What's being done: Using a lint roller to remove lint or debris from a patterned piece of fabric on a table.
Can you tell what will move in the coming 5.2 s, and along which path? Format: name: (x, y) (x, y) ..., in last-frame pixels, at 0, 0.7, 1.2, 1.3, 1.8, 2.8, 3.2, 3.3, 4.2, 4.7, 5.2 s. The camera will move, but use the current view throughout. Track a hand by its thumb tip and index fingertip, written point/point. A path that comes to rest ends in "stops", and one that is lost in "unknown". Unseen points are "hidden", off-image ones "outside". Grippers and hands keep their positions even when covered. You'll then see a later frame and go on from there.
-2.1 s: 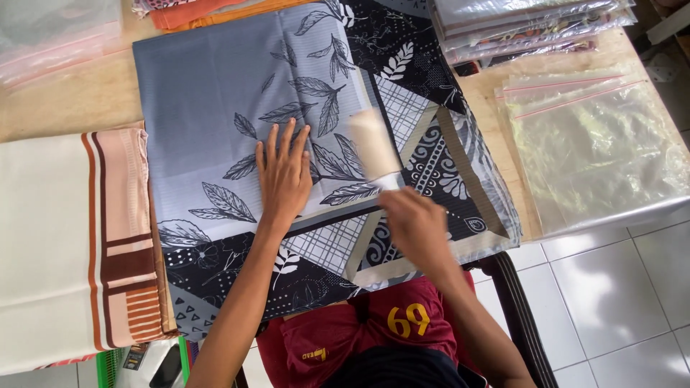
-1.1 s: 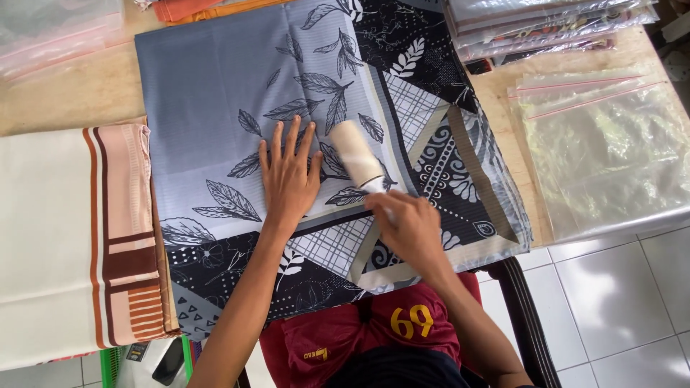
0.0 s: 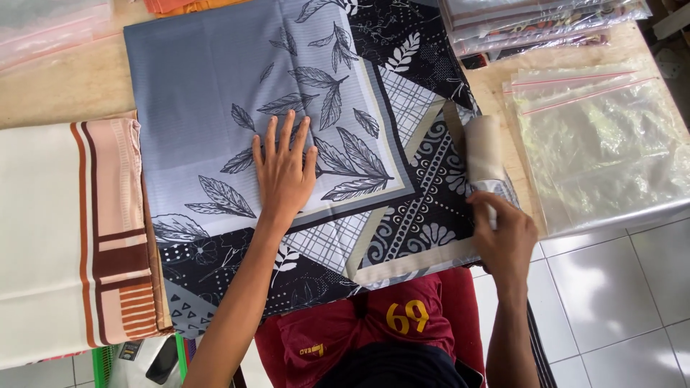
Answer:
lint roller with white handle: (484, 154) (484, 166) (362, 238) (397, 220) (384, 240) (408, 242) (475, 230) (418, 243) (350, 216) (474, 178) (426, 177)
right hand: (477, 207)/(467, 203) (480, 221)/(469, 215) (387, 291)/(376, 285) (414, 277)/(403, 267) (399, 302)/(391, 297) (425, 303)/(413, 291) (466, 291)/(456, 282) (430, 302)/(419, 296) (375, 263)/(362, 257) (466, 233)/(451, 226) (436, 233)/(423, 229)

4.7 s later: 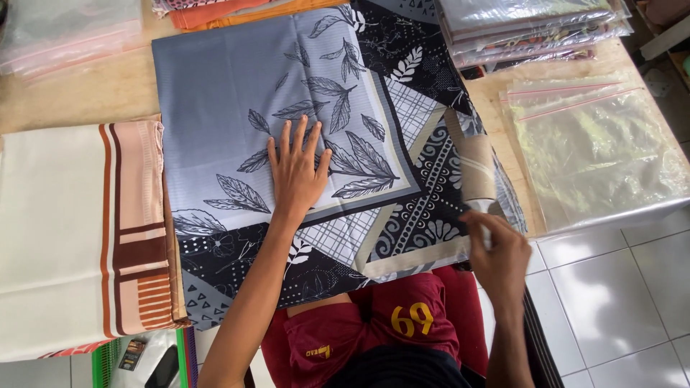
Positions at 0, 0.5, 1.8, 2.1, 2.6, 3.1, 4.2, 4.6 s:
lint roller with white handle: (478, 175) (432, 175) (440, 125) (414, 116) (307, 146) (334, 276) (331, 227) (448, 209)
left hand: (329, 151)/(319, 124) (327, 150)/(320, 124) (322, 149)/(322, 122) (299, 129)/(293, 104) (334, 87)/(343, 75) (327, 133)/(344, 100) (315, 212)/(309, 186) (327, 217)/(314, 190)
right hand: (471, 227)/(457, 221) (442, 228)/(429, 224) (450, 168)/(439, 167) (436, 160)/(443, 139) (347, 151)/(340, 139) (383, 268)/(360, 260) (339, 279)/(333, 279) (446, 261)/(436, 258)

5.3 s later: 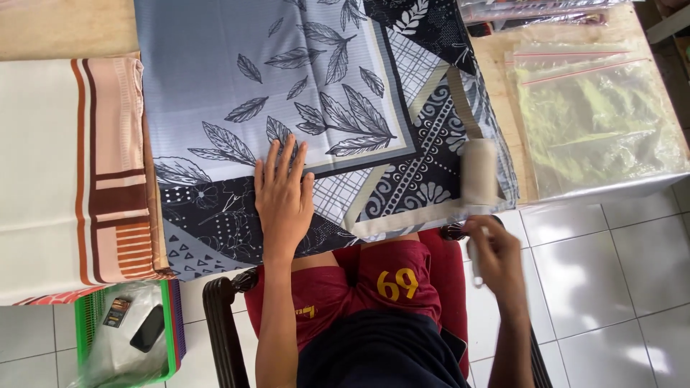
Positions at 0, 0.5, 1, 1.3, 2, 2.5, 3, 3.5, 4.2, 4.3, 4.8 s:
lint roller with white handle: (479, 179) (445, 133) (238, 124) (248, 203) (205, 177) (227, 272) (246, 242) (322, 232) (382, 229) (332, 239) (414, 221)
left hand: (310, 172)/(308, 144) (261, 135)/(256, 112) (221, 56)/(235, 50) (218, 66)/(231, 53) (210, 64)/(228, 48) (214, 66)/(223, 52) (198, 210)/(208, 182) (229, 212)/(229, 196) (241, 208)/(234, 197) (270, 229)/(250, 195) (285, 248)/(263, 190)
right hand: (470, 229)/(456, 233) (450, 182)/(474, 164) (279, 130)/(280, 116) (298, 199)/(282, 190) (247, 178)/(241, 168) (270, 268)/(262, 254) (251, 291)/(249, 288) (307, 280)/(303, 280) (351, 268)/(350, 270) (326, 277)/(323, 270) (387, 257)/(385, 263)

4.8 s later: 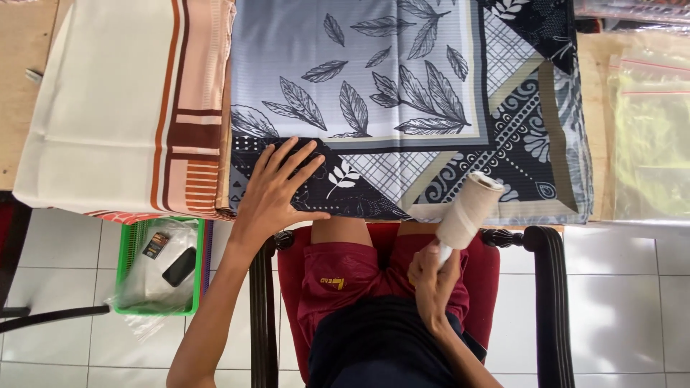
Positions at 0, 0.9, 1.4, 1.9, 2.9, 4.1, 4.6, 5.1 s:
lint roller with white handle: (467, 216) (435, 220) (530, 236) (573, 249) (373, 109) (400, 119) (553, 90) (426, 100)
left hand: (332, 216)/(323, 155) (330, 208)/(330, 158) (329, 211)/(332, 160) (333, 215)/(331, 160) (391, 60)/(412, 40) (399, 56)/(407, 27) (397, 58)/(408, 27) (398, 61)/(408, 32)
right hand: (431, 246)/(426, 252) (430, 247)/(431, 248) (496, 257)/(485, 245) (531, 268)/(515, 258) (411, 119)/(409, 111) (408, 166)/(406, 160) (539, 137)/(531, 134) (437, 145)/(446, 140)

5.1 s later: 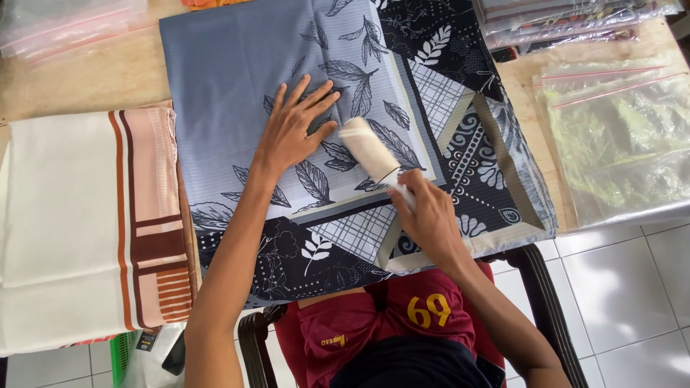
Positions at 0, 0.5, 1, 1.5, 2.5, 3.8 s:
lint roller with white handle: (373, 154) (509, 107) (386, 145) (478, 115) (365, 161) (480, 126)
right hand: (395, 193)/(402, 187) (506, 145)/(518, 142) (401, 186)/(411, 181) (477, 158)/(489, 157) (387, 197)/(396, 195) (476, 164)/(492, 161)

